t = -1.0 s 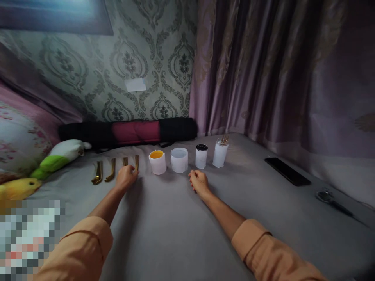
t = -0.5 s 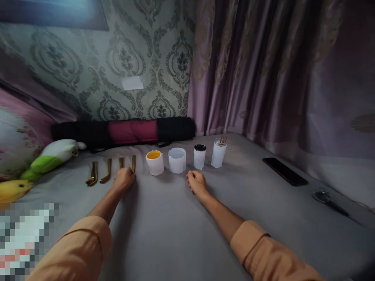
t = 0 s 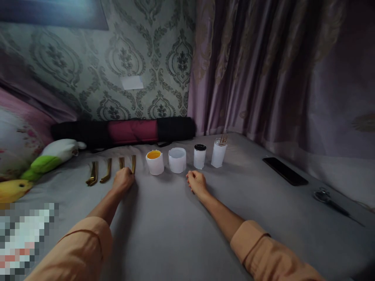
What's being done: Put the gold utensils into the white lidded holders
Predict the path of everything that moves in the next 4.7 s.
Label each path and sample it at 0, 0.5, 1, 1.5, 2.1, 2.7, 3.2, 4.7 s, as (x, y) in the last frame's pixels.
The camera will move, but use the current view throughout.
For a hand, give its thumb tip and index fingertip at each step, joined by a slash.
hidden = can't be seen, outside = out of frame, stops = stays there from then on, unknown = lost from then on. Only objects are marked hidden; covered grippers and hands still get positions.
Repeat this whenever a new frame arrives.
left hand: (132, 174)/(132, 174) (132, 174)/(133, 175) (133, 174)/(133, 175) (133, 174)/(132, 175) (132, 173)/(133, 174) (129, 175)/(130, 172) (127, 174)/(130, 172) (139, 176)/(139, 173)

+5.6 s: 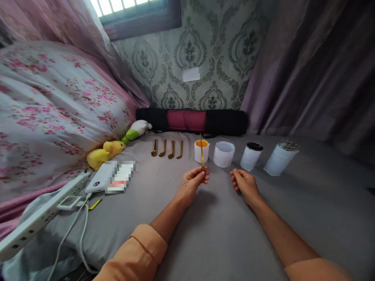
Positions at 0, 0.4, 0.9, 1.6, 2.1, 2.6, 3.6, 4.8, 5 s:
gold utensil: (202, 155) (217, 163) (222, 170) (226, 169) (221, 176) (225, 174) (251, 163) (296, 135) (304, 130)
left hand: (206, 172)/(208, 168) (217, 183)/(221, 181) (221, 192)/(224, 190) (219, 192)/(223, 190) (212, 186)/(215, 183) (213, 187)/(215, 185) (209, 184)/(212, 184) stops
right hand: (234, 170)/(231, 174) (228, 167)/(224, 170) (225, 167)/(222, 172) (223, 169)/(223, 174) (225, 169)/(222, 171) (242, 158)/(243, 153) (276, 146)/(282, 142) unknown

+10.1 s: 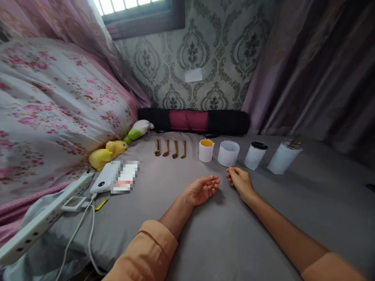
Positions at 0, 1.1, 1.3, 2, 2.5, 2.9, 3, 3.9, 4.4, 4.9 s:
left hand: (214, 178)/(217, 178) (188, 159)/(189, 158) (185, 157)/(186, 155) stops

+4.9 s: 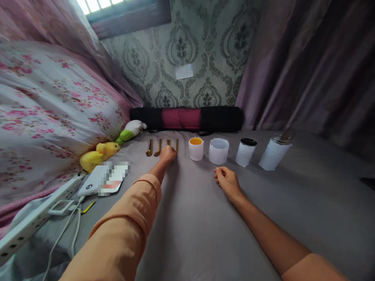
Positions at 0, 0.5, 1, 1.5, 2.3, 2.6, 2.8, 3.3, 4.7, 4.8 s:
gold utensil: (177, 145) (177, 145) (179, 146) (181, 148) (183, 153) (183, 154) (182, 153) (187, 153) (213, 166) (213, 166)
left hand: (176, 154)/(176, 153) (177, 153)/(176, 151) (181, 151)/(180, 150) (182, 153)/(182, 153) (187, 162)/(187, 159) (188, 164)/(188, 162) (188, 165)/(188, 162) (190, 169)/(192, 166) (206, 186)/(212, 187) (206, 185)/(212, 187)

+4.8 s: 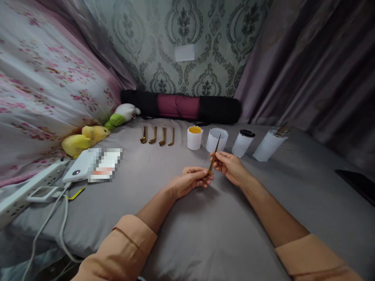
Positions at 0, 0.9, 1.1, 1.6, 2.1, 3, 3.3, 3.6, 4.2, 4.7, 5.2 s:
gold utensil: (214, 155) (213, 155) (213, 154) (215, 154) (215, 155) (212, 156) (214, 155) (214, 157) (215, 160) (233, 148) (260, 127)
left hand: (208, 172)/(213, 175) (208, 174)/(212, 175) (206, 173)/(211, 173) (203, 176)/(208, 171) (204, 178)/(208, 171) (204, 178)/(207, 171) (204, 178)/(206, 171) (205, 179)/(206, 172) (205, 178)/(207, 172) (202, 173)/(205, 170) (201, 170)/(204, 169)
right hand: (216, 154)/(212, 155) (213, 156)/(208, 156) (214, 156)/(208, 156) (214, 156)/(208, 156) (214, 157)/(209, 155) (214, 148)/(214, 144) (219, 141)/(223, 134) (223, 138)/(226, 130) (230, 135)/(232, 134) (255, 124)/(256, 124) (289, 103)/(290, 101)

